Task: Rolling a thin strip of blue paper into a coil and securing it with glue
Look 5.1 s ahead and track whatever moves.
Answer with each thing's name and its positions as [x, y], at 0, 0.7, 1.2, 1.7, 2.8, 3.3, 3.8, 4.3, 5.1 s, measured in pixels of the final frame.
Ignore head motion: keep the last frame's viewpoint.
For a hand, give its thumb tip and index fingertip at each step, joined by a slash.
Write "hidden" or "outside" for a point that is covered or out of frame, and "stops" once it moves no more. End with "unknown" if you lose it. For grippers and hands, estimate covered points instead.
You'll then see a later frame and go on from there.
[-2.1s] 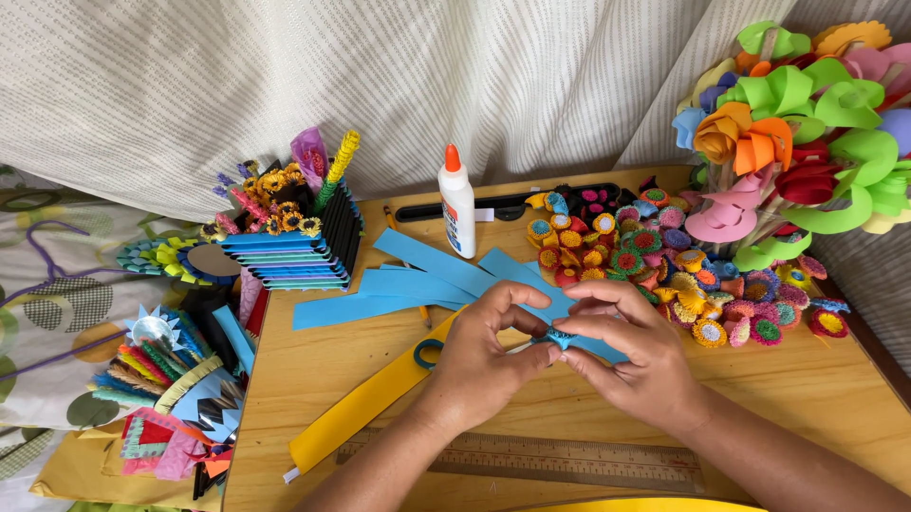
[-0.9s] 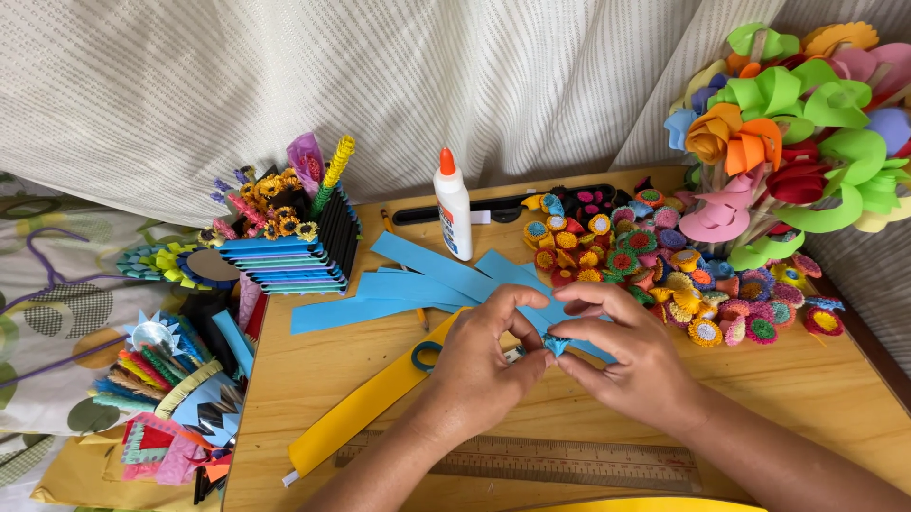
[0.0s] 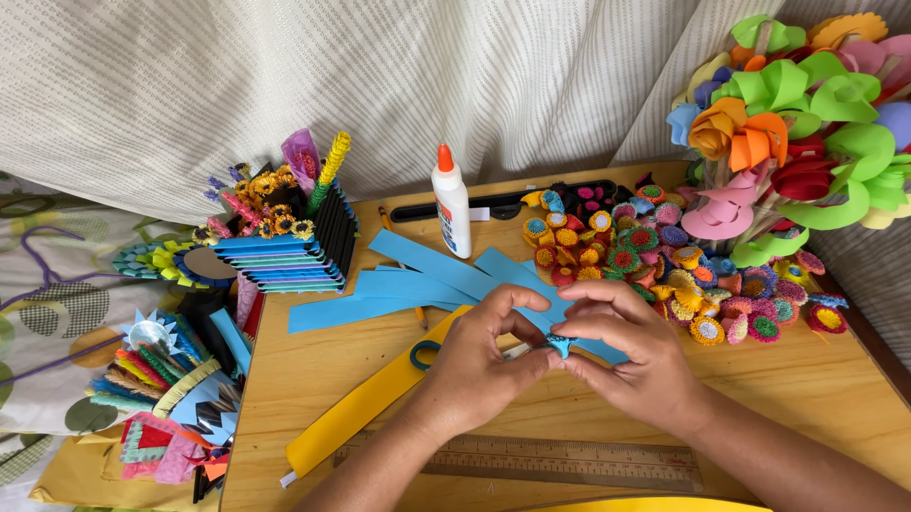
left hand: [560, 355]/[548, 315] [553, 361]/[557, 319] [547, 366]/[561, 331] [548, 358]/[558, 321] [538, 358]/[550, 322] [545, 352]/[548, 314] [564, 371]/[558, 325] [564, 371]/[550, 320] [548, 347]/[542, 308]
right hand: [562, 356]/[557, 332] [556, 363]/[553, 342] [555, 357]/[557, 348] [554, 365]/[558, 345] [553, 356]/[552, 336] [554, 360]/[549, 337] [567, 377]/[561, 350] [563, 368]/[554, 340] [554, 353]/[551, 330]

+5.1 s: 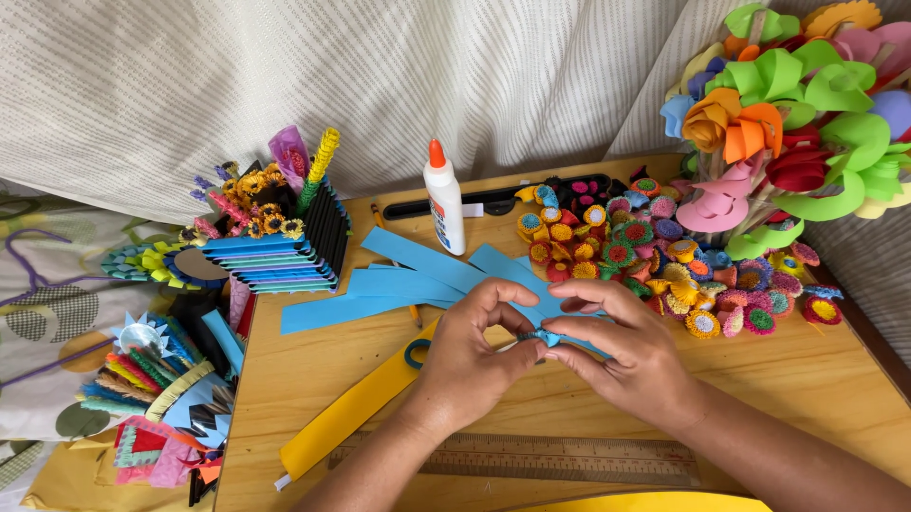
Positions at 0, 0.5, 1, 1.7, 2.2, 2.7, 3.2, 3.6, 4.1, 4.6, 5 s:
left hand: [544, 345]/[537, 305] [552, 348]/[541, 309] [547, 345]/[535, 306] [556, 353]/[542, 297] [565, 351]/[541, 296] [552, 342]/[540, 300] [559, 346]/[548, 301] [540, 336]/[524, 289] [545, 350]/[554, 322] [532, 328]/[530, 324] [524, 329]/[522, 324]
right hand: [549, 351]/[546, 328] [550, 360]/[547, 332] [549, 351]/[551, 324] [560, 367]/[557, 334] [565, 347]/[553, 321] [559, 346]/[553, 314] [556, 355]/[551, 322] [578, 341]/[546, 290] [573, 347]/[545, 316] [567, 356]/[553, 327] [561, 339]/[553, 316]

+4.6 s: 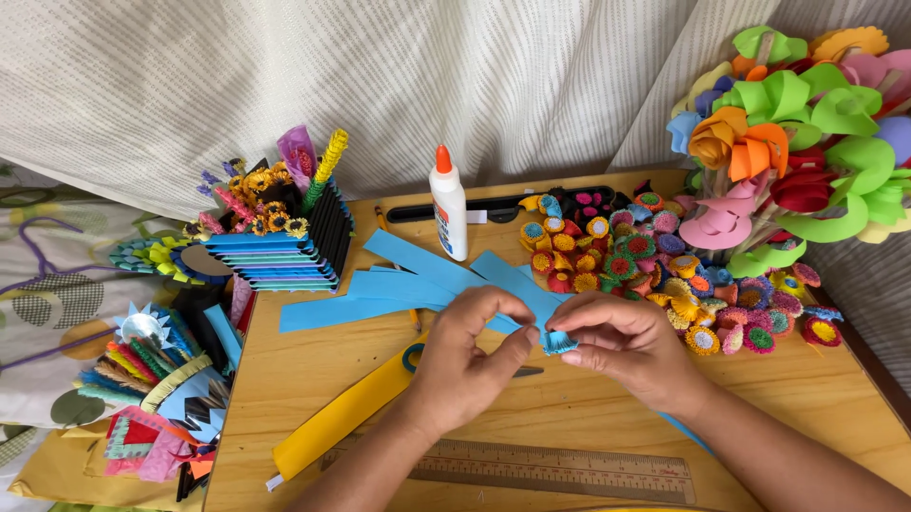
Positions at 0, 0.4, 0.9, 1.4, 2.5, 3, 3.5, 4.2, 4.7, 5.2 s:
white glue bottle with orange cap: [448, 208] [448, 208] [448, 208] [444, 204] [446, 260] [452, 265] [433, 258] [449, 232] [453, 242] [453, 242]
left hand: [533, 330]/[530, 325] [524, 331]/[522, 326] [482, 253]/[507, 216] [440, 202]/[453, 188] [476, 274]/[461, 250] [485, 286]/[466, 254] [467, 284]/[449, 248] [451, 256]/[469, 245] [489, 289]/[505, 283] [531, 340]/[534, 335]
right hand: [566, 360]/[554, 330] [561, 343]/[554, 319] [551, 343]/[546, 321] [550, 345]/[545, 323] [544, 350]/[540, 322] [546, 350]/[542, 322] [544, 347]/[542, 322] [551, 344]/[546, 323] [552, 342]/[550, 313] [558, 355]/[567, 334]

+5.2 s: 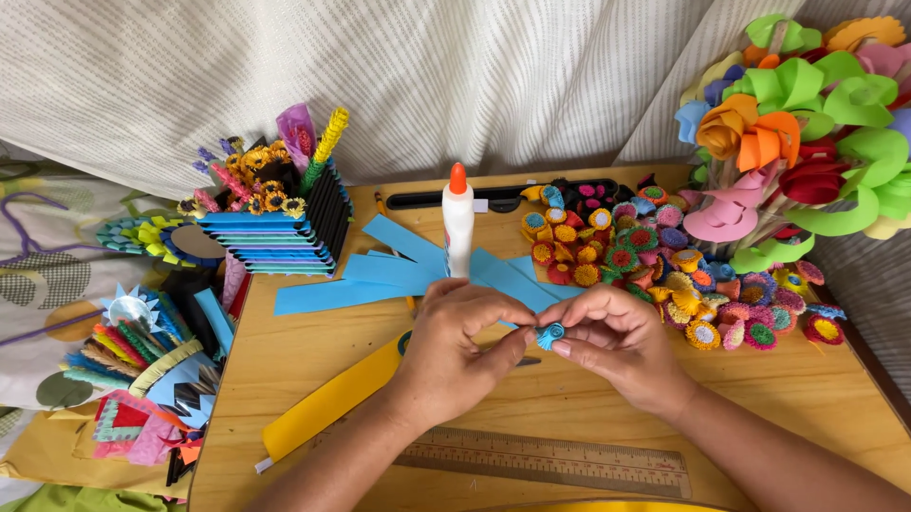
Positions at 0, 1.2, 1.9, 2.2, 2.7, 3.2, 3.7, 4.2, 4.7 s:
left hand: [531, 333]/[535, 328] [528, 341]/[535, 341] [533, 349]/[539, 344] [531, 352]/[538, 342] [528, 349]/[534, 344] [529, 353]/[530, 341] [533, 346]/[528, 340] [528, 339]/[530, 337] [440, 247]/[493, 229]
right hand: [557, 349]/[567, 329] [554, 348]/[562, 342] [544, 362]/[564, 343] [549, 355]/[562, 340] [551, 352]/[560, 342] [552, 350]/[554, 341] [546, 358]/[553, 342] [547, 348]/[553, 333] [552, 324]/[561, 308]

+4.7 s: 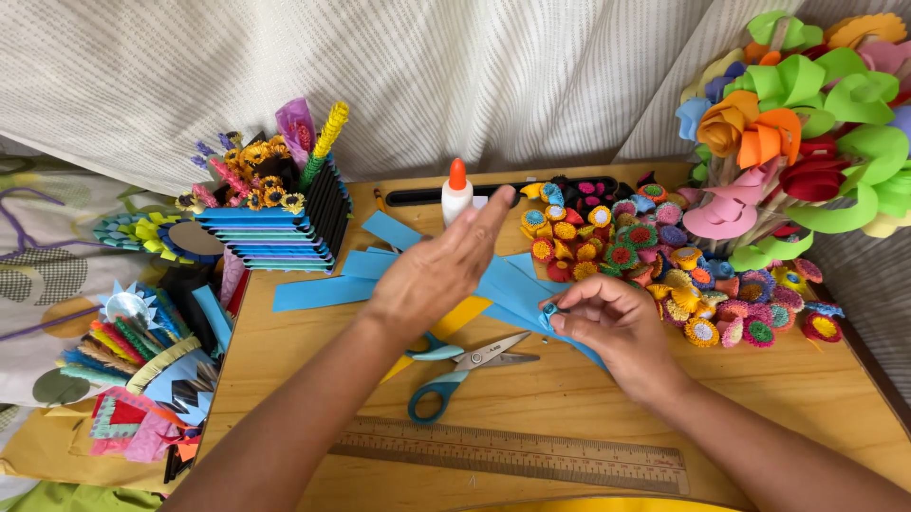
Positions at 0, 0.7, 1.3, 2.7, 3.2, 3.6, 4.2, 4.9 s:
white glue bottle with orange cap: [457, 213] [493, 234] [499, 238] [507, 241] [506, 242] [497, 223] [455, 192] [455, 195]
left hand: [440, 242]/[493, 225] [520, 259]/[497, 220] [519, 262]/[500, 227] [528, 268]/[511, 234] [529, 267]/[511, 234] [478, 239]/[500, 196] [450, 211]/[468, 202] [530, 320]/[540, 292]

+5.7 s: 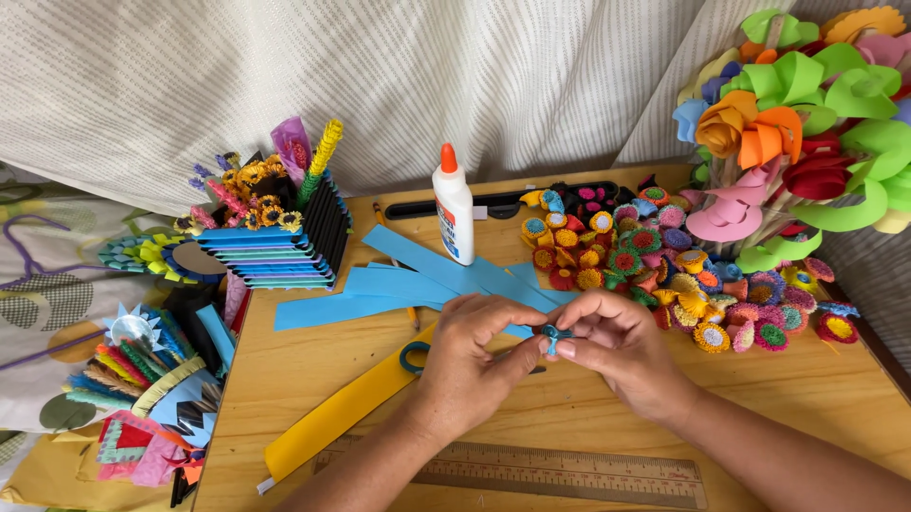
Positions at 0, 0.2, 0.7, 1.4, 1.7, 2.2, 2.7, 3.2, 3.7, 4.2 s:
small fringed blue paper coil: [552, 337] [550, 340] [549, 343] [544, 344] [531, 372] [509, 417] [524, 354] [541, 338] stops
left hand: [551, 341]/[550, 326] [550, 344]/[548, 328] [546, 345]/[547, 331] [535, 341]/[534, 331] [535, 342]/[547, 323] [487, 418]/[494, 391] [529, 355]/[531, 349] [530, 351]/[527, 345] stops
right hand: [559, 347]/[562, 330] [560, 345]/[563, 332] [556, 346]/[562, 340] [552, 344]/[556, 337] [556, 336]/[556, 325] [556, 332]/[553, 320] [558, 353]/[540, 322] [552, 357]/[551, 324] [547, 363]/[541, 328] [547, 361]/[539, 332]

